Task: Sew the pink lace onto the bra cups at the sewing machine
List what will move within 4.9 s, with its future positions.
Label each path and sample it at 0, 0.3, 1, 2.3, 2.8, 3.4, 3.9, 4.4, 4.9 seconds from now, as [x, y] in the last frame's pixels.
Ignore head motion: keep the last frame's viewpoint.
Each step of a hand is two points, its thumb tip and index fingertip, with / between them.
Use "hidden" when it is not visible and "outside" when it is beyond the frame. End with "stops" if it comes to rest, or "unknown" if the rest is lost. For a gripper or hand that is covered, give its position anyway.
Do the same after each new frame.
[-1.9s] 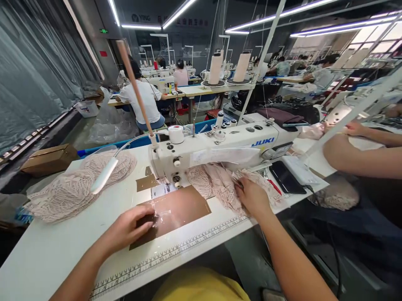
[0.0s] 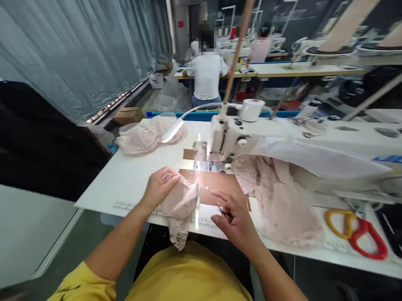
dark metal thread snips: [225, 213] [200, 204] [188, 171] [226, 186] [238, 191] stops
pink lace bra cup: [180, 211] [176, 221] [148, 241] [151, 229] [188, 230] [181, 221] [191, 216] [196, 214] [191, 206]
pink lace bra cup: [182, 198] [178, 206] [161, 178] [158, 175] [167, 172] [142, 168] stops
left hand: [179, 177]/[177, 180] [178, 181]/[185, 179] [150, 201]/[160, 216] [157, 199]/[168, 199] [170, 188]/[175, 179] [183, 233]/[195, 206] [172, 221]/[184, 226] [184, 200]/[183, 212] [182, 187]/[176, 200]
right hand: [212, 214]/[211, 194] [187, 205]/[189, 206] [172, 165]/[175, 164] [209, 193]/[209, 188] [200, 235]/[193, 221] [187, 225]/[186, 228] [204, 205]/[204, 207] [200, 208]/[209, 204] [207, 201]/[198, 207]

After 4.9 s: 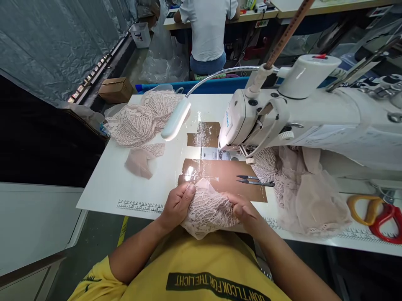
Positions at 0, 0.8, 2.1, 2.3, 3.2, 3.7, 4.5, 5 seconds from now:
pink lace bra cup: [207, 210] [203, 200] [202, 222] [204, 221] [199, 198] [198, 161] [203, 157] [201, 154]
left hand: [194, 187]/[187, 202] [203, 213]/[209, 192] [198, 211]/[200, 209] [198, 205]/[200, 211] [192, 176]/[188, 182] [221, 168]/[218, 174] [217, 162]/[222, 158] [216, 159]/[220, 154]
right hand: [227, 207]/[214, 208] [215, 206]/[216, 212] [203, 208]/[212, 216] [207, 206]/[211, 206] [227, 189]/[224, 188] [232, 171]/[222, 171] [230, 168]/[220, 162] [233, 171]/[219, 162]

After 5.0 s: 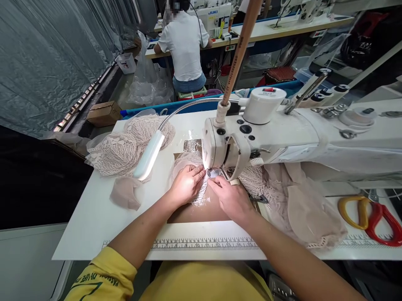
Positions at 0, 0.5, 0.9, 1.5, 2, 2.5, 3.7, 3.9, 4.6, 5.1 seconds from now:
pink lace bra cup: [188, 176] [179, 180] [162, 192] [162, 192] [164, 192] [130, 199] stops
pink lace bra cup: [127, 191] [127, 191] [106, 204] [134, 252] [193, 279] hidden [208, 259] [207, 257] [207, 238] [200, 258]
left hand: [204, 179]/[208, 172] [191, 185]/[191, 173] [107, 210]/[112, 205] [167, 270]/[174, 264] [164, 215]/[165, 201] [171, 254]/[165, 216] [183, 265]/[185, 257] [179, 241]/[183, 236] [173, 257]/[173, 243] [200, 263]/[196, 252]
right hand: [223, 189]/[209, 181] [217, 187]/[209, 182] [211, 196]/[205, 189] [148, 244]/[149, 237] [203, 273]/[195, 248] unknown

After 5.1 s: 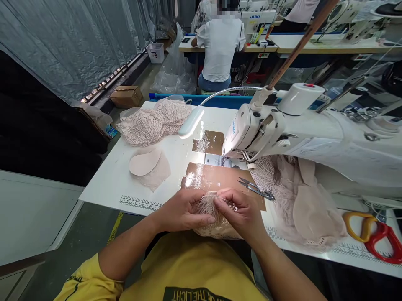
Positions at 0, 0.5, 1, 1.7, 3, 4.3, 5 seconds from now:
pink lace bra cup: [214, 215] [215, 213] [214, 210] [204, 163] [204, 159] [213, 193] [205, 175]
left hand: [212, 219]/[208, 213] [216, 196]/[210, 203] [212, 184]/[205, 191] [219, 178]/[218, 183] [217, 165]/[222, 159] [217, 179]/[225, 169] [216, 179]/[215, 180]
right hand: [216, 199]/[219, 206] [219, 195]/[223, 202] [228, 186]/[229, 192] [232, 179]/[222, 178] [234, 178]/[221, 168] [232, 177]/[224, 175] [238, 178]/[228, 174]

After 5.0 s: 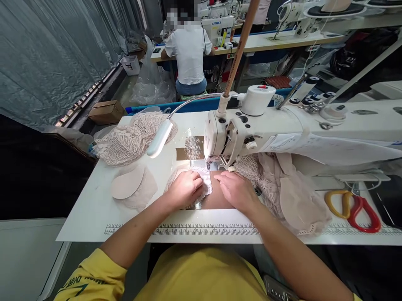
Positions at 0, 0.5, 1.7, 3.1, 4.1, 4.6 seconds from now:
pink lace bra cup: [192, 184] [192, 187] [191, 185] [186, 163] [193, 184] [193, 183]
left hand: [203, 187]/[202, 188] [199, 187]/[200, 188] [202, 189]/[209, 182] [199, 174]/[208, 171] [199, 176]/[196, 177] [205, 179]/[209, 173]
right hand: [224, 181]/[214, 178] [221, 202]/[211, 200] [225, 198]/[213, 194] [220, 179]/[209, 173] [220, 176]/[212, 174] [217, 178]/[209, 174]

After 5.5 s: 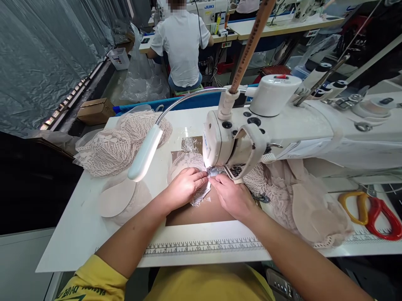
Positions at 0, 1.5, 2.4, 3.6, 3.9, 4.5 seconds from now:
left hand: [203, 184]/[210, 180] [204, 188]/[208, 187] [204, 190]/[209, 181] [203, 188]/[205, 190] [197, 195]/[202, 189] [203, 192]/[208, 185]
right hand: [220, 185]/[209, 179] [218, 190]/[208, 189] [221, 191]/[208, 189] [218, 185]/[209, 181] [209, 186]/[209, 189] [216, 190]/[208, 189]

